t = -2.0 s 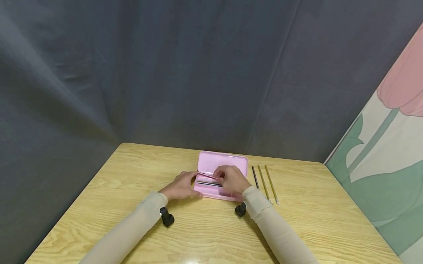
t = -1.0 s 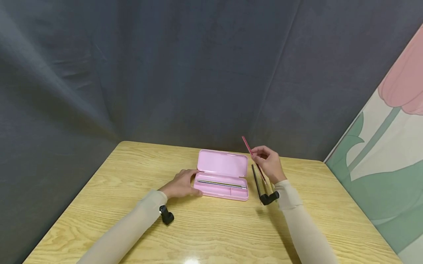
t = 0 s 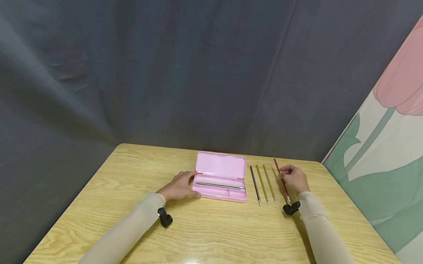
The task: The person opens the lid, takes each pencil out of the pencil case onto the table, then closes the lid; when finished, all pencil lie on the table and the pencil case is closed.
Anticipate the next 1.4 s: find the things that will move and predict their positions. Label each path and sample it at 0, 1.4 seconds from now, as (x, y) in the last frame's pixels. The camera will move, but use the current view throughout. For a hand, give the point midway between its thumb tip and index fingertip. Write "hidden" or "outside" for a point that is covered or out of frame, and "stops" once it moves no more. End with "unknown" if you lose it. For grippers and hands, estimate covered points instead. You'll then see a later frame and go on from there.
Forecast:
right hand: (285, 172) (278, 161)

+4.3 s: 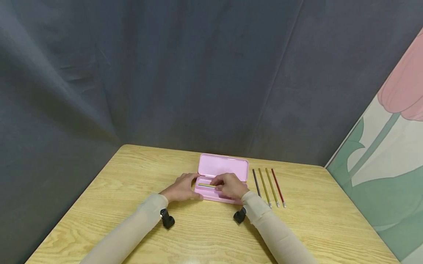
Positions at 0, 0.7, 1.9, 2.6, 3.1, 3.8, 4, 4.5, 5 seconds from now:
yellow pencil: (217, 187) (230, 182) (289, 178) (290, 186) (287, 187) stops
right hand: (218, 188) (225, 177) (290, 165) (292, 178) (289, 179) (289, 181) (288, 180) (293, 168) (284, 158)

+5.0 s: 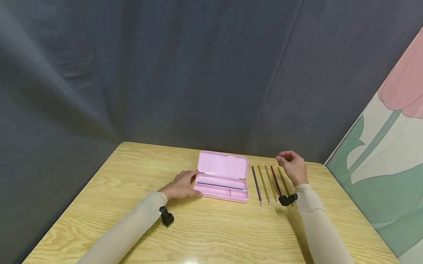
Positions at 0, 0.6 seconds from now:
right hand: (283, 156) (264, 153)

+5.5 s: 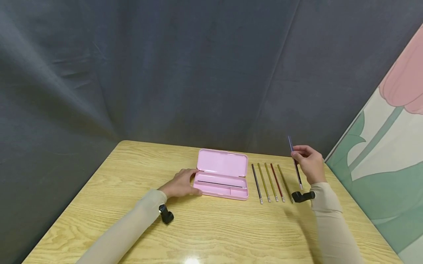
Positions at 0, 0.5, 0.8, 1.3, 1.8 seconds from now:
dark blue pencil: (295, 163) (299, 176) (296, 183) stops
right hand: (297, 150) (300, 167) (298, 174) (296, 176) (297, 163)

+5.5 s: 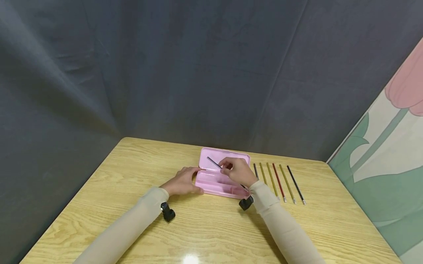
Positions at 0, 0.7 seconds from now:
black pencil: (228, 174) (250, 161)
right hand: (225, 169) (249, 154)

